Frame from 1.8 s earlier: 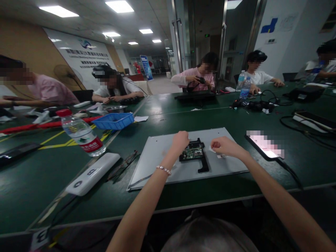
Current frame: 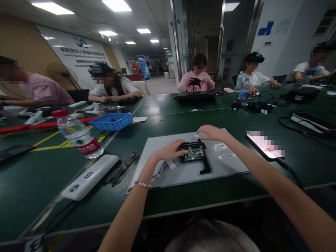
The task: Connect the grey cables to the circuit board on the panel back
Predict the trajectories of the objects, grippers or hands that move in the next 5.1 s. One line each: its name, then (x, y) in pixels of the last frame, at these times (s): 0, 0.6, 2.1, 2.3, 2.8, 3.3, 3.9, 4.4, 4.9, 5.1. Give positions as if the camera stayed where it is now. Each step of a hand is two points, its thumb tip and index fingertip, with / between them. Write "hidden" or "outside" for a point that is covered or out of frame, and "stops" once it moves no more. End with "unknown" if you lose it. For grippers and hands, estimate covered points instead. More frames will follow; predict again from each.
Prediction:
left hand: (187, 151)/(187, 141) (188, 155)/(186, 140) (189, 163)/(186, 140) (189, 164)/(186, 141) (189, 164)/(186, 141) (189, 164)/(186, 141) (189, 164)/(186, 141) (190, 163)/(187, 141) (196, 162)/(196, 142) (197, 163)/(197, 143)
right hand: (201, 138)/(196, 135) (196, 137)/(194, 137) (192, 137)/(192, 138) (193, 140)/(194, 141) (195, 141)/(195, 143) (196, 141)/(196, 142) (195, 142)/(195, 143) (200, 138)/(197, 139) (218, 146)/(215, 142) (221, 147)/(216, 145)

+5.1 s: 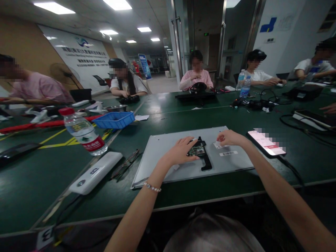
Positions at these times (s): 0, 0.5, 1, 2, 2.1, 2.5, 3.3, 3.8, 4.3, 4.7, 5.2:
long white tape strip: (175, 167) (175, 167) (175, 167) (175, 167) (175, 167) (175, 167) (174, 161) (177, 162) (174, 163) (174, 160) (174, 158)
left hand: (199, 159)/(199, 140) (200, 159)/(204, 143) (203, 158)/(208, 151) (203, 158)/(207, 152) (203, 158)/(208, 151) (191, 144)/(192, 137) (167, 154)/(167, 157) (174, 161)/(173, 159) (175, 162)/(172, 161) (175, 159)/(173, 154) (178, 165)/(177, 161)
right hand: (222, 144)/(218, 142) (213, 147)/(208, 146) (211, 150)/(205, 146) (209, 150)/(206, 151) (209, 148)/(207, 149) (209, 144)/(207, 146) (209, 146)/(208, 148) (210, 144)/(209, 146) (214, 143)/(212, 144) (212, 150)/(210, 149) (210, 152)/(209, 151)

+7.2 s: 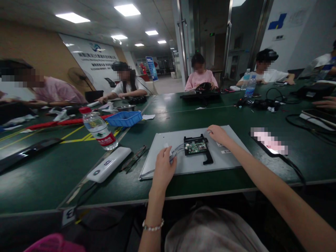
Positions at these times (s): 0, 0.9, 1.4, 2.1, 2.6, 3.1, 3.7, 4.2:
left hand: (174, 157)/(173, 147) (195, 141)/(194, 130) (191, 151)/(190, 133) (188, 155)/(188, 133) stops
right hand: (211, 132)/(207, 131) (207, 135)/(203, 132) (210, 134)/(208, 134) (210, 134)/(209, 134) (202, 131)/(200, 131) (192, 137)/(191, 139) (192, 137)/(190, 138) (210, 135)/(208, 133)

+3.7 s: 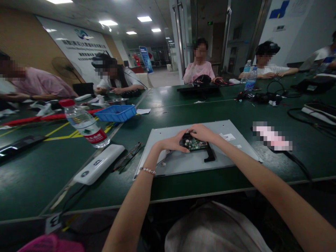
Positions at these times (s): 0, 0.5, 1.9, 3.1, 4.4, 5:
right hand: (191, 133)/(189, 134) (211, 131)/(208, 129) (213, 141)/(211, 140) (211, 143)/(209, 143) (210, 135)/(208, 136) (209, 135)/(205, 136)

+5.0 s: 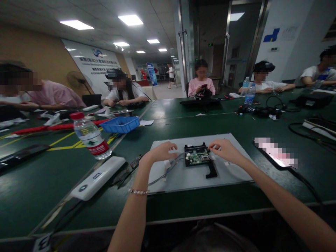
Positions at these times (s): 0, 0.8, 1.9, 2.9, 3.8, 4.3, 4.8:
long white tape strip: (167, 164) (175, 161) (176, 165) (170, 160) (177, 166) (175, 167) (174, 164)
left hand: (176, 155)/(177, 150) (171, 153)/(172, 154) (171, 167)/(171, 163) (169, 165)/(167, 162) (177, 162)/(171, 163) (170, 157)/(167, 154) (166, 157)/(171, 155)
right hand: (212, 149)/(208, 150) (211, 149)/(207, 149) (180, 190)/(176, 175) (171, 186)/(169, 173) (183, 181)/(177, 178) (216, 143)/(212, 140) (218, 146)/(215, 145)

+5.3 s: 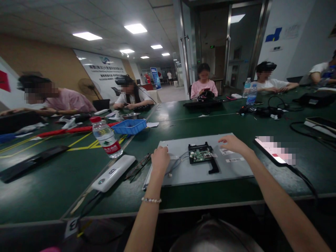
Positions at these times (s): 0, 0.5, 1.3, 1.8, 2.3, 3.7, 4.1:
left hand: (166, 154)/(168, 153) (177, 152)/(178, 153) unknown
right hand: (221, 146)/(218, 143) (218, 156)/(213, 152) (212, 143)/(209, 139) (196, 146)/(194, 145) (205, 138)/(204, 139) (218, 141)/(217, 142) (218, 139)/(217, 140)

